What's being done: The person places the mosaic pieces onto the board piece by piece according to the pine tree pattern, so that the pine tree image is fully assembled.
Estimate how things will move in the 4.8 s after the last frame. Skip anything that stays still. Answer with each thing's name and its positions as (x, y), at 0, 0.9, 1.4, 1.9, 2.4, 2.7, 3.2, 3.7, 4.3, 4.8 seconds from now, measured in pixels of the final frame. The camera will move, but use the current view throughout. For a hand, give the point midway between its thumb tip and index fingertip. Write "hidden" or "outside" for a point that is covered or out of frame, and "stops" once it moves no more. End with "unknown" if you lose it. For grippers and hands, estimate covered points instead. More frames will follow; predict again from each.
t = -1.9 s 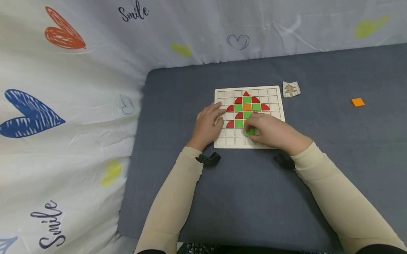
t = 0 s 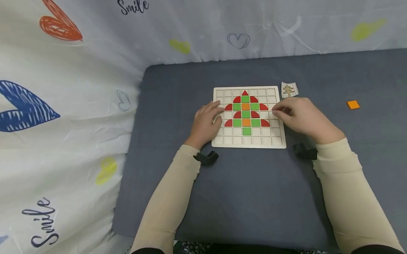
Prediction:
orange square mosaic tile: (354, 104) (353, 102) (354, 104) (350, 105) (336, 105) (328, 106) (324, 106) (324, 107) (299, 108) (255, 132)
right hand: (272, 113) (344, 102) (351, 102) (347, 103) (335, 103) (327, 104) (323, 107) (322, 107) (293, 109) (250, 134)

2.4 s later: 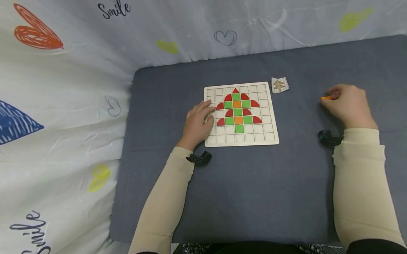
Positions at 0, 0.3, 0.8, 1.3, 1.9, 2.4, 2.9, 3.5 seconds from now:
orange square mosaic tile: (326, 98) (318, 99) (314, 100) (314, 100) (288, 103) (244, 130) (242, 139) (240, 140)
right hand: (325, 96) (318, 97) (314, 100) (313, 100) (283, 104) (241, 132) (238, 142) (237, 144)

